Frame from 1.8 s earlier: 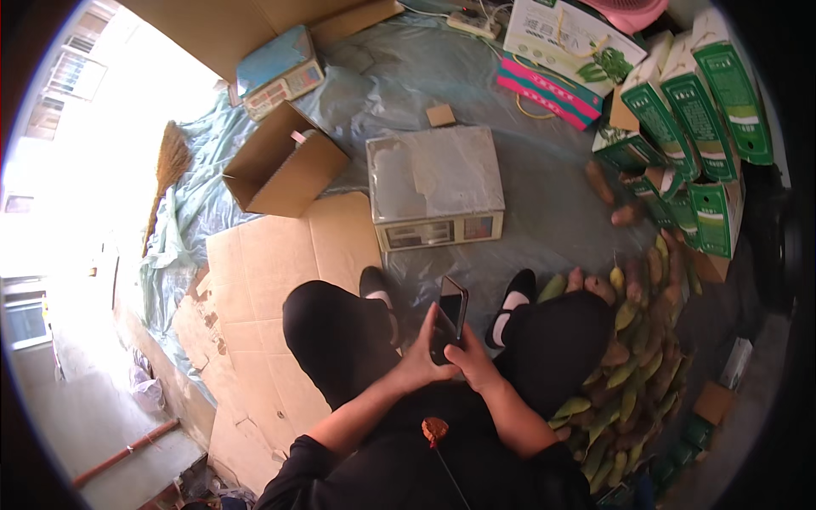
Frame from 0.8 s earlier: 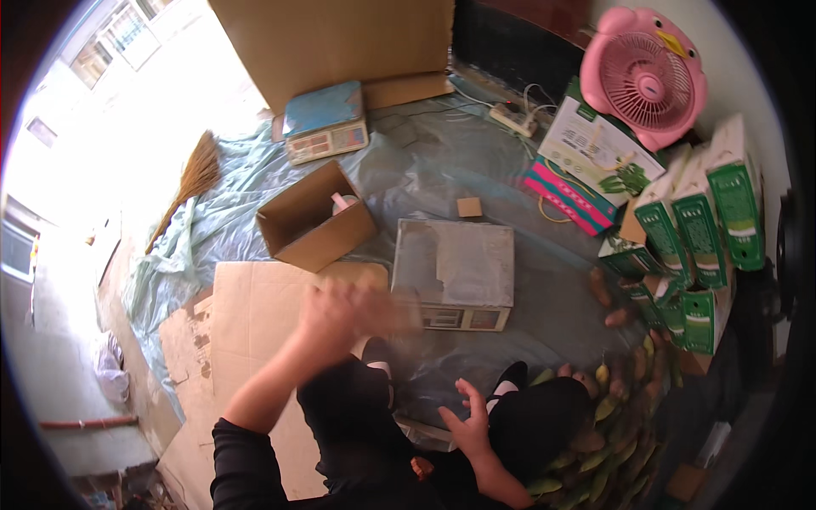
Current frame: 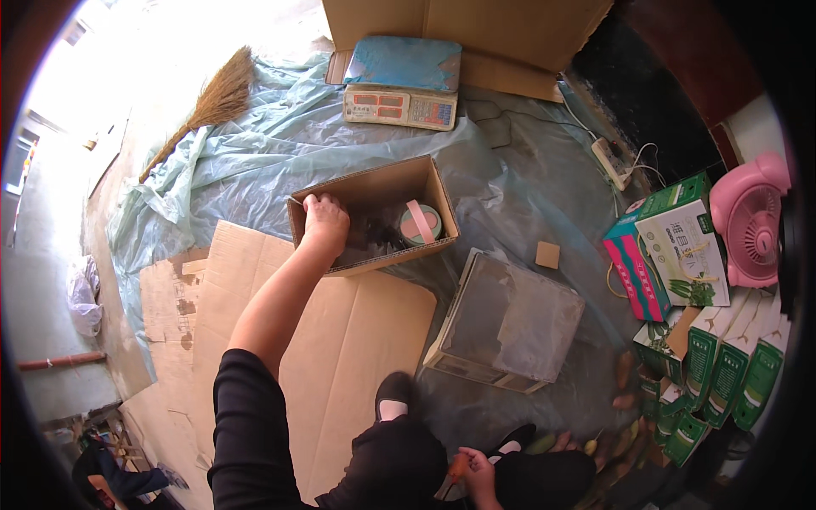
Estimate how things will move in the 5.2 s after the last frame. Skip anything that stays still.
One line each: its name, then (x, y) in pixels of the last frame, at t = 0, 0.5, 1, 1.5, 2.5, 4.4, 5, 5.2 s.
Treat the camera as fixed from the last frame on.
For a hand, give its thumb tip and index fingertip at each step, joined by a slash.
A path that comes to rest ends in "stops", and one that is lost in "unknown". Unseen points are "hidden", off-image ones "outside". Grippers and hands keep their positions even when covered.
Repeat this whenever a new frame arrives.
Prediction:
green and white carton with yellow rope handles: (762, 363) (762, 363) (762, 363) (762, 363) (762, 363) hidden (725, 396) (640, 360)
left hand: (330, 234)/(333, 217) (337, 232)/(337, 224) (338, 261)/(333, 238) (343, 270)/(333, 241) (388, 343)/(398, 324) (522, 479)/(536, 463) (538, 480)/(563, 456) (520, 475)/(544, 456)
right hand: (458, 461)/(461, 450) (448, 461)/(452, 450) (444, 462)/(447, 451) (440, 462)/(444, 452) (483, 497)/(480, 484) unknown

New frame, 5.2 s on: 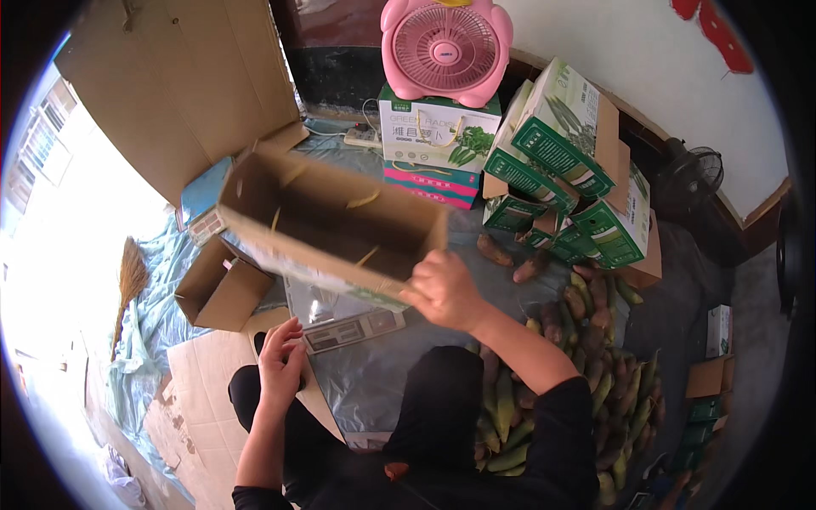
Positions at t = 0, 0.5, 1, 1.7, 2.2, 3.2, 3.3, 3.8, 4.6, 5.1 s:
green and white carton with yellow rope handles: (334, 227) (315, 272) (316, 267) (316, 267) (316, 267) (316, 271) (313, 269) (324, 270) stops
small folding stool: (367, 441) (367, 441) (367, 441) (367, 441) (367, 441) (367, 441) (367, 441) (367, 441) (389, 458) (388, 448)
left hand: (304, 347)/(298, 321) (310, 353)/(308, 325) (388, 440)/(384, 418) (371, 452)/(372, 445) (265, 462)/(261, 457) (288, 331)/(284, 297) (286, 323)/(282, 288) (331, 375)/(337, 353) (354, 484)/(355, 483) (355, 472)/(358, 471)
right hand: (409, 297)/(423, 295) (380, 288)/(381, 282) (449, 427)/(464, 404) (425, 454)/(432, 448) (305, 455)/(308, 447) (423, 368)/(421, 363) (457, 358)/(455, 354) (468, 436)/(463, 436) unknown

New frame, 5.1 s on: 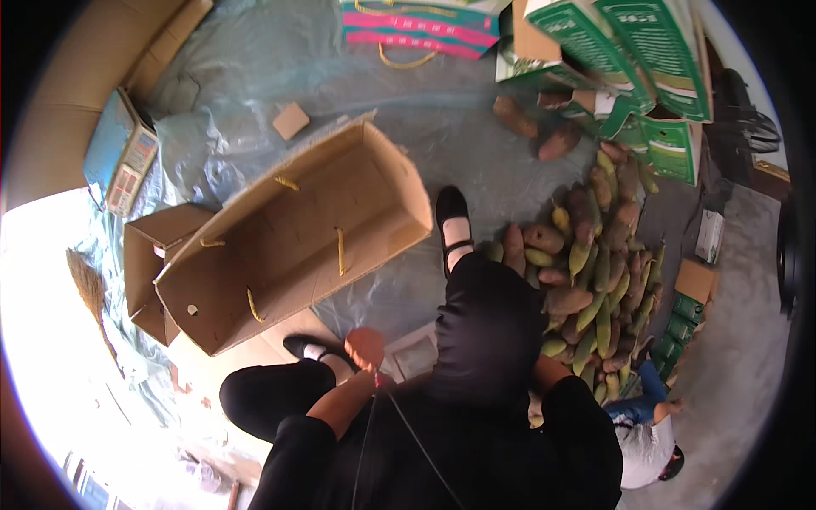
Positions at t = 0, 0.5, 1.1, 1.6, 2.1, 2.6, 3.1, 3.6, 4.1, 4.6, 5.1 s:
green and white carton with yellow rope handles: (296, 236) (296, 236) (296, 236) (284, 240) (286, 214) (294, 210) (293, 225) (288, 223) (289, 208) (288, 213) (288, 215)
small folding stool: (412, 354) (410, 344) (406, 360) (402, 377) stops
left hand: (388, 390)/(389, 387) (384, 365)/(388, 359) (399, 360)/(404, 336) (275, 346)/(248, 313) (274, 306)/(264, 276) (274, 301)/(273, 282) (276, 312)/(260, 275) (262, 307)/(241, 274) (272, 293)/(255, 257) (271, 300)/(258, 262) (275, 305)/(265, 265)

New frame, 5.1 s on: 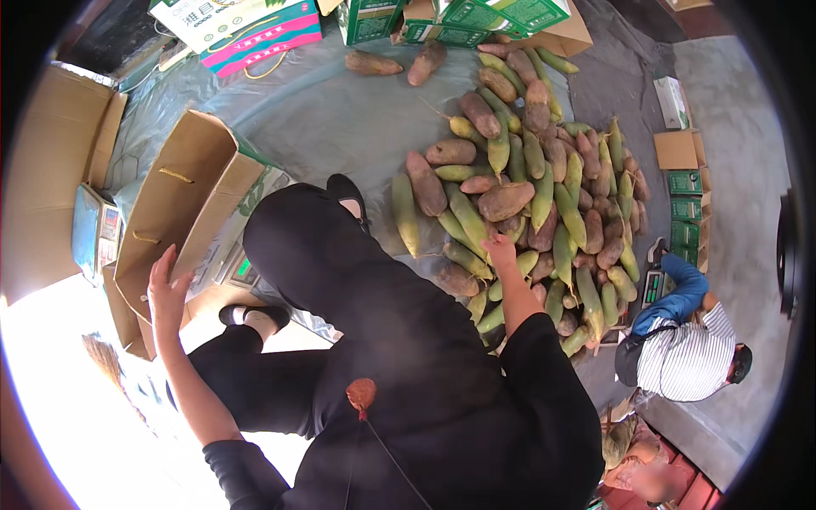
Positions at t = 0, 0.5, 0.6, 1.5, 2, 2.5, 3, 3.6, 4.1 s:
green and white carton with yellow rope handles: (189, 210) (191, 208) (190, 207) (180, 219) (181, 218) (184, 217) (184, 216) (182, 220) (179, 228)
long green radish: (465, 214) (467, 217) (467, 215) (176, 208) (202, 232) stops
thick green radish: (404, 212) (404, 212) (404, 212) (404, 212) (404, 212) (404, 212) (404, 212) (403, 176) (162, 190)
left hand: (187, 276)/(173, 246) (188, 277)/(181, 251) (186, 274)/(181, 250) (191, 270)/(191, 254) (190, 271)/(191, 254) (194, 260)/(196, 242) (192, 269)/(194, 256) stops
right hand: (482, 240)/(492, 235) (471, 232)/(470, 236) (482, 231)/(471, 236) (198, 202)/(206, 179) (184, 239)/(176, 221) (424, 186)/(430, 183) (410, 233)/(426, 221) (413, 194)/(415, 190) (199, 183)/(190, 160)

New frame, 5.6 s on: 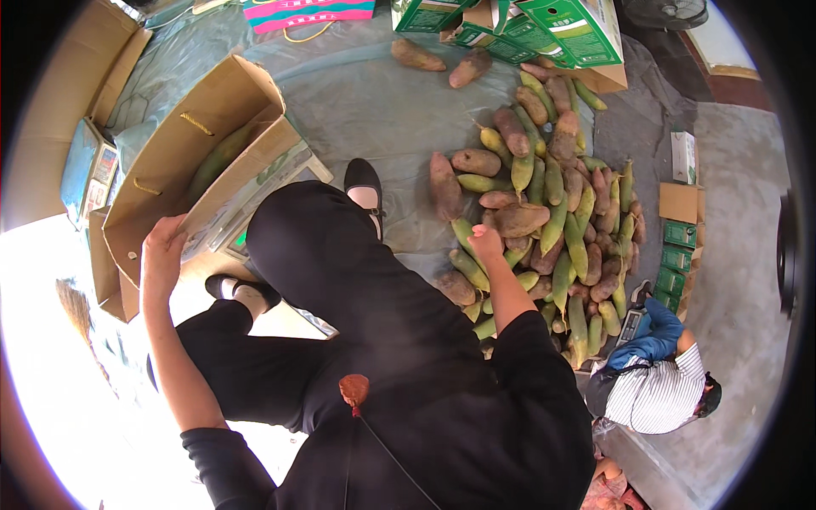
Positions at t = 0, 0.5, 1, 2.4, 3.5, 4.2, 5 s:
slender green radish: (467, 238) (455, 235) (450, 247) (217, 169) stops
plump yellow-green radish: (522, 170) (522, 170) (522, 170) (522, 170) (522, 170) (519, 169) (446, 43)
right hand: (467, 237)/(472, 229) (450, 246)/(460, 220) (450, 253)/(454, 231) (343, 103)/(352, 87) (513, 200)/(522, 197) (536, 185)/(535, 184) (541, 14)/outside

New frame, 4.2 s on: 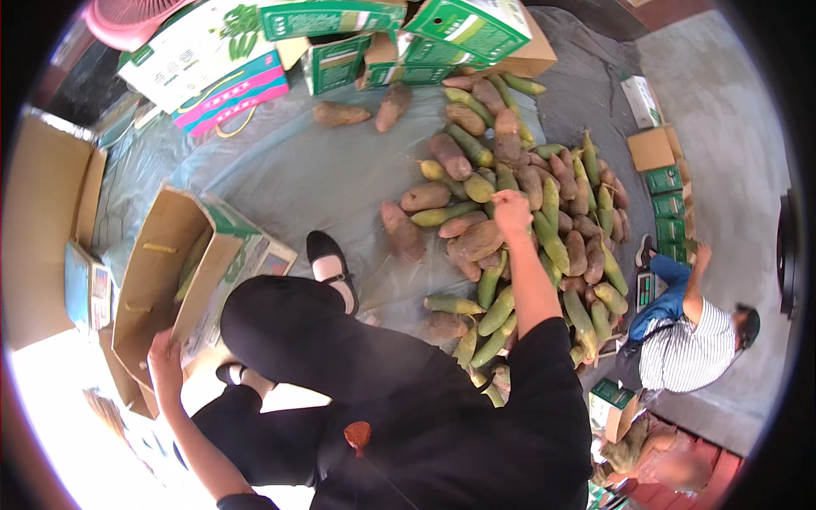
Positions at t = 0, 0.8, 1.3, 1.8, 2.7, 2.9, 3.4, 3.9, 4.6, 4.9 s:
plump yellow-green radish: (479, 187) (324, 117) (179, 227) (189, 260) (189, 260) (189, 260) (189, 260) (189, 260) hidden hidden
tapered green radish: (525, 231) (525, 231) (525, 231) (525, 231) (525, 231) (522, 222) (528, 236) (399, 179) (200, 247) (200, 247)
left hand: (174, 347)/(176, 330) (189, 339)/(186, 322) (186, 343)/(182, 325) (179, 346)/(176, 328) stops
right hand: (498, 199)/(497, 198) (348, 70)/(329, 54) (131, 239)/(134, 239) (283, 210)/(282, 201) (524, 254)/(539, 255) (516, 241)/(528, 241) (526, 246)/(521, 251) (429, 230)/(419, 204) (185, 278)/(173, 249) (317, 231)/(314, 221)

